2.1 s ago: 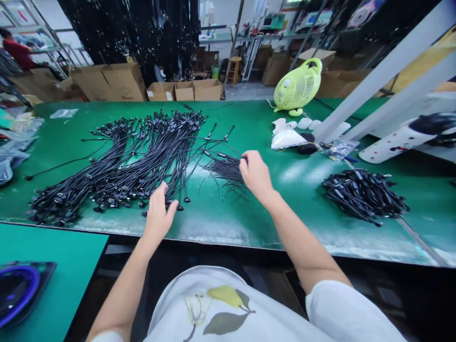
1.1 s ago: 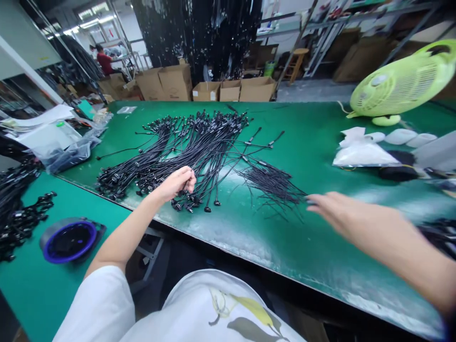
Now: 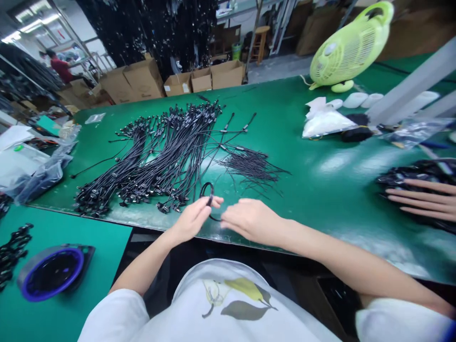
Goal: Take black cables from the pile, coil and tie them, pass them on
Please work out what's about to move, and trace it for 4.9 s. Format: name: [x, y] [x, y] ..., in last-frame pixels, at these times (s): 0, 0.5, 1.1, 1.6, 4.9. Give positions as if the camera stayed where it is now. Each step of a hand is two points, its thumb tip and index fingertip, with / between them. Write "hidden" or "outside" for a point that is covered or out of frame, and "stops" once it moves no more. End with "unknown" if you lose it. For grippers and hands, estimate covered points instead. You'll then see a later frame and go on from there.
black cable: [209, 198] [210, 201] [223, 217] [230, 217] hidden
left hand: [208, 204]/[214, 206] [206, 200]/[212, 211] [221, 214]/[229, 228] [229, 213]/[236, 225] unknown
right hand: [223, 222]/[229, 222] [219, 191]/[219, 199] [228, 180]/[216, 193] [227, 175]/[220, 186] unknown

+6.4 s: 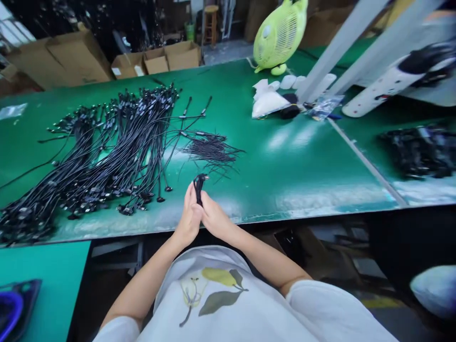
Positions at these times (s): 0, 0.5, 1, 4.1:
black cable: [199, 192] [312, 152] [340, 152] [340, 152]
left hand: [196, 207]/[195, 185] [164, 204]/[164, 194] [158, 183]/[156, 180] [154, 179]/[166, 177]
right hand: [193, 204]/[188, 199] [312, 150]/[310, 157] [242, 156]/[239, 156] [203, 209]/[211, 208]

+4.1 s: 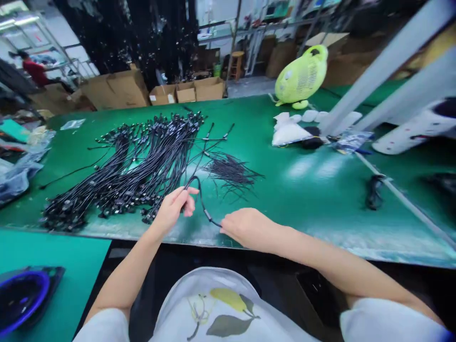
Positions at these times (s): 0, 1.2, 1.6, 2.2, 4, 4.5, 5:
black cable: [200, 198] hidden hidden [228, 251] [217, 243] [206, 225] [196, 210]

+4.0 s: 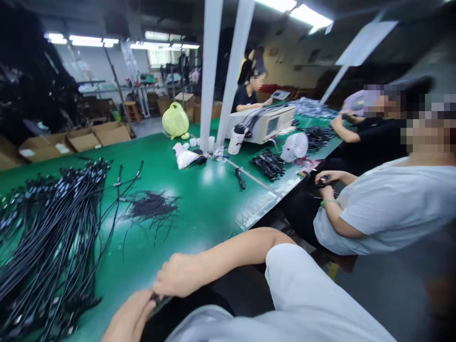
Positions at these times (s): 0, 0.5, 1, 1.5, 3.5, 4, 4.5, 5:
black cable: [157, 298] [137, 287] [117, 277] [136, 253] hidden hidden [134, 283] [134, 270]
left hand: [159, 297]/[160, 293] [154, 285]/[156, 300] [115, 280]/[125, 288] [132, 257]/[139, 246] unknown
right hand: [160, 295]/[164, 288] [160, 284]/[162, 284] [157, 195]/[157, 195] [142, 241]/[142, 244] [134, 276]/[137, 271] [135, 277]/[138, 277] [136, 279]/[141, 288] [128, 269]/[121, 254]

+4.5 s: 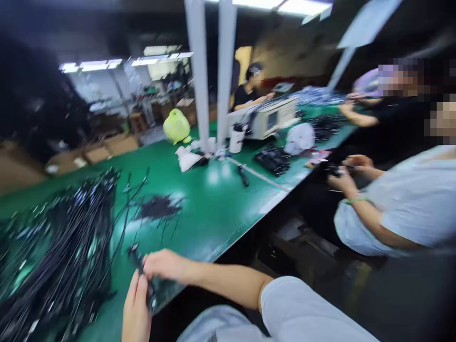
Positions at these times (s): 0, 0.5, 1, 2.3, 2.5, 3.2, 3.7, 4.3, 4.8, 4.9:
black cable: [143, 273] [143, 260] [148, 262] [144, 247] [144, 250] [138, 249] [138, 252] [130, 255] [128, 258] [128, 258]
right hand: [146, 269]/[150, 277] [137, 258]/[131, 246] [141, 246]/[139, 244] [153, 266]/[154, 254] [152, 267]/[154, 257] [149, 267]/[151, 262] [146, 263]/[155, 261] [147, 265]/[141, 246] stops

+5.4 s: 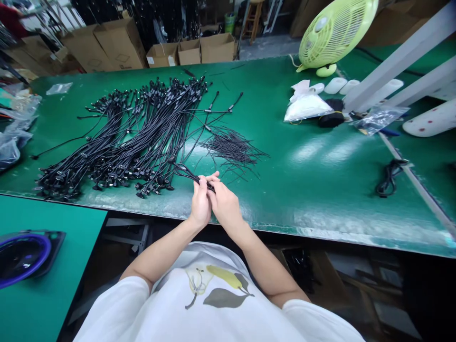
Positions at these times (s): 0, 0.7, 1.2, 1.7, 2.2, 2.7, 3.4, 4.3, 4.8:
black cable: [196, 179] [220, 192] [225, 194] [218, 206] [215, 207] [211, 206] [213, 217] [214, 261] [213, 262]
left hand: [202, 178]/[208, 184] [218, 198]/[218, 211] [227, 197]/[231, 205] [225, 196]/[226, 206] [216, 199]/[221, 215] [217, 200]/[221, 210] [193, 233]/[198, 236] [175, 267]/[186, 277] [196, 282]/[182, 272]
right hand: [208, 191]/[206, 184] [210, 185]/[214, 185] [229, 181]/[229, 173] [222, 186]/[213, 183] [220, 185]/[211, 184] [212, 190]/[209, 180] [225, 205]/[222, 200] [255, 262]/[240, 250] unknown

